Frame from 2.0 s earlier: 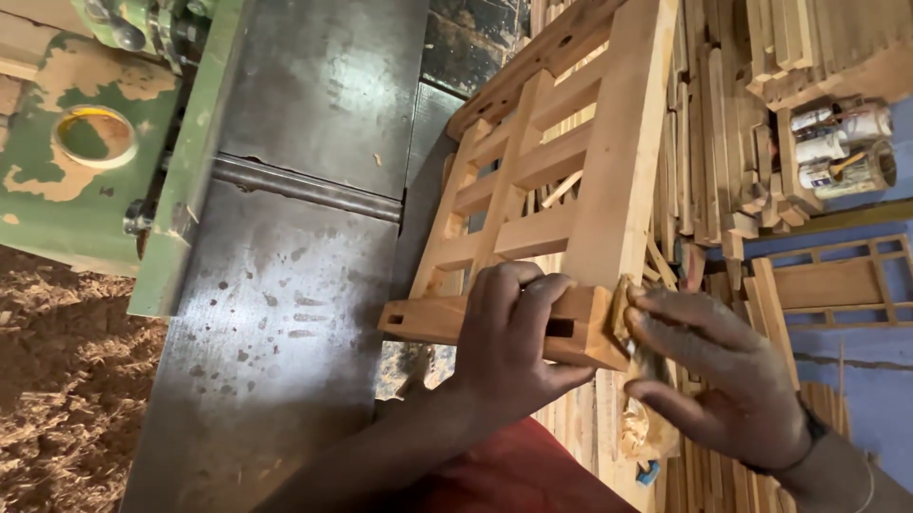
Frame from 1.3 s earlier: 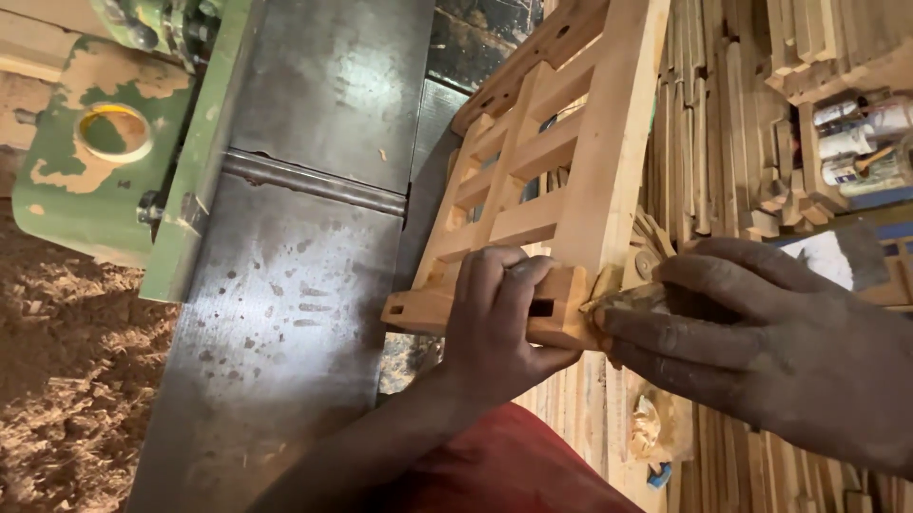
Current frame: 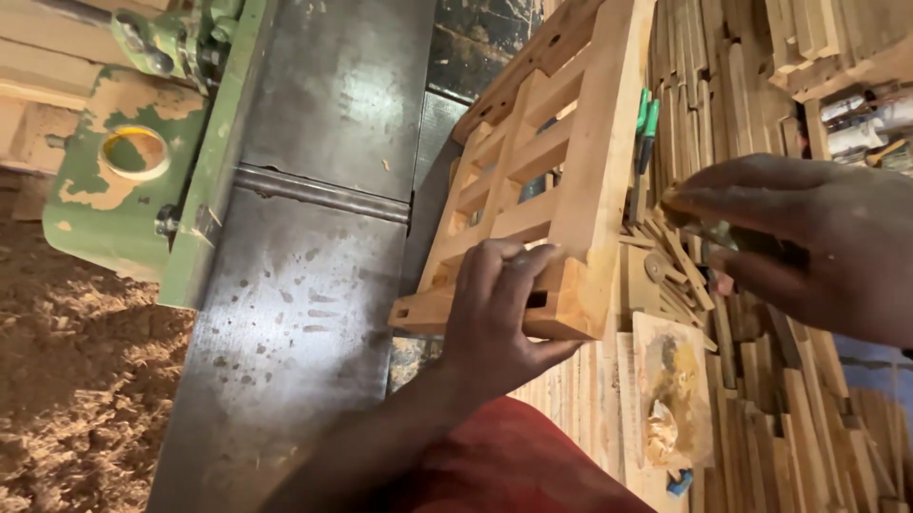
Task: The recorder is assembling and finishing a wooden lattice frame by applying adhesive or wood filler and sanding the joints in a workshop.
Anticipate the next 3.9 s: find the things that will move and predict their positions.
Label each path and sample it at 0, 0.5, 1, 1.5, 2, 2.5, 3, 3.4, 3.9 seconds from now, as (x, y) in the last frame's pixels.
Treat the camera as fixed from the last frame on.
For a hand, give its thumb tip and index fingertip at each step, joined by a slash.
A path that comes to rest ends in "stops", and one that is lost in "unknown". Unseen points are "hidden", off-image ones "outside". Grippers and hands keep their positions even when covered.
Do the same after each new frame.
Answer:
wooden lattice frame: (525, 171) (550, 171) (580, 164) (611, 165) (591, 149) (558, 151) (534, 158) (548, 144) (600, 106)
flat putty scraper: (720, 235) (729, 267) (725, 281) (723, 276) (655, 203) (688, 302) (649, 230) (690, 287) (644, 303)
left hand: (584, 341)/(553, 247) (580, 366)/(579, 252) (577, 360)/(568, 263) (581, 367)/(602, 251) (554, 355)/(522, 206) (555, 354)/(527, 218) (558, 344)/(526, 216) (556, 336)/(524, 207) (546, 294)/(488, 188)
right hand: (716, 254)/(685, 194) (711, 295)/(696, 232) (720, 306)/(706, 245) (720, 302)/(702, 240) (636, 232)/(642, 174) (658, 308)/(635, 272) (609, 218)/(595, 198) (667, 297)/(616, 287) (651, 288)/(623, 256)

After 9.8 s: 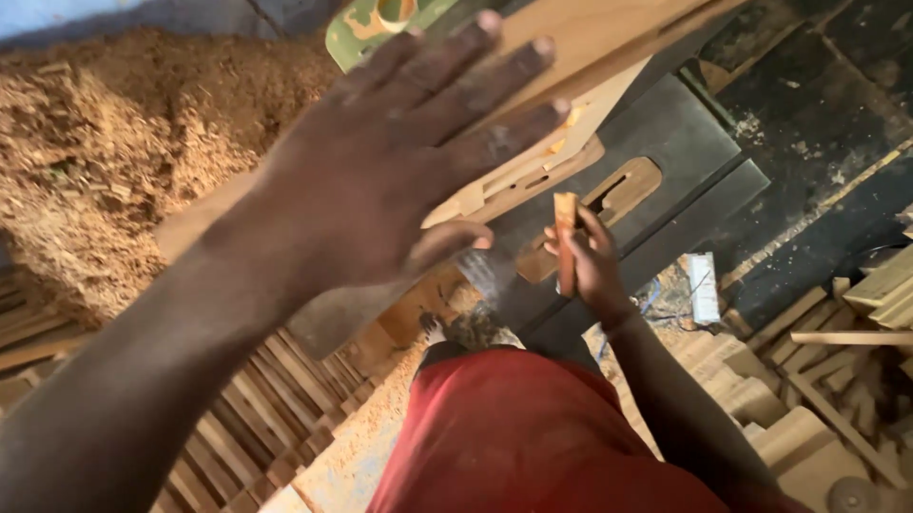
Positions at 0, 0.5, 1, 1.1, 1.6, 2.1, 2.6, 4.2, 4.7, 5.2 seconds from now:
wooden lattice frame: (549, 121) (529, 145) (505, 144) (500, 148) (494, 125) (490, 133) (497, 160) hidden (424, 154) (474, 134)
flat putty scraper: (566, 242) (554, 202) hidden hidden hidden hidden (593, 212) hidden hidden hidden
left hand: (502, 239)/(565, 105) (532, 223)/(595, 82) (529, 225)/(598, 66) (532, 230)/(598, 68) (513, 219)/(574, 71) (516, 215)/(568, 67) (523, 227)/(566, 71) unknown
right hand: (574, 229)/(574, 201) (536, 220)/(545, 183) (539, 221)/(540, 204) (542, 212)/(540, 193) (543, 216)/(534, 189) (556, 208)/(549, 187) (598, 217)/(592, 201) (579, 239)/(585, 218) (576, 224)/(587, 202) (564, 221)/(579, 192)

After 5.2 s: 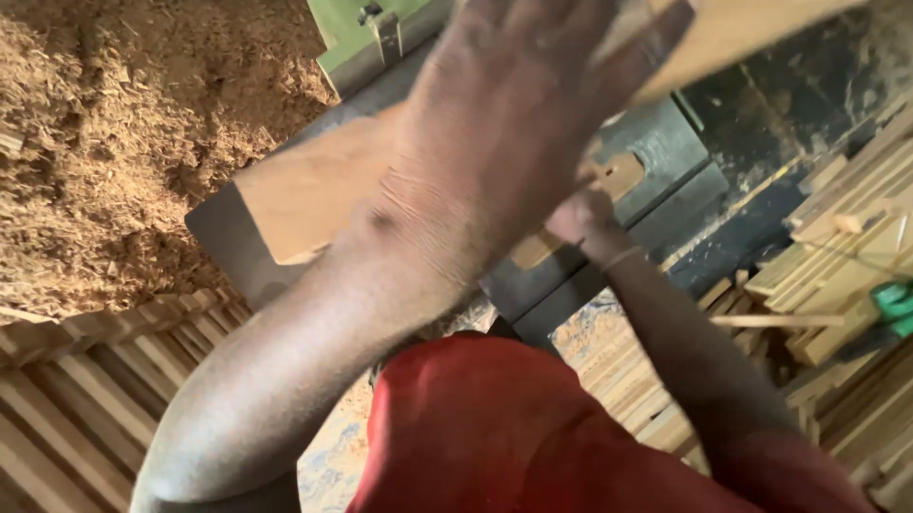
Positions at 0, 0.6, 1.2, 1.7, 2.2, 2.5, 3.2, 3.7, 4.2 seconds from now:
wooden lattice frame: (571, 100) (594, 104) (605, 109) (618, 105) (615, 117) (620, 116) (636, 125) (630, 122) (676, 111)
left hand: (558, 144)/outside (584, 146)/outside (591, 143)/outside (606, 161)/outside (603, 145)/outside (607, 149)/outside (625, 160)/outside (632, 156)/outside (636, 153)/(733, 8)
right hand: (537, 210)/(550, 182) (540, 197)/(539, 174) (546, 199)/(549, 187) (545, 204)/(544, 184) (550, 202)/(547, 177) (554, 198)/(551, 176) (542, 213)/(546, 178) (555, 200)/(554, 194) (561, 188)/(540, 186)

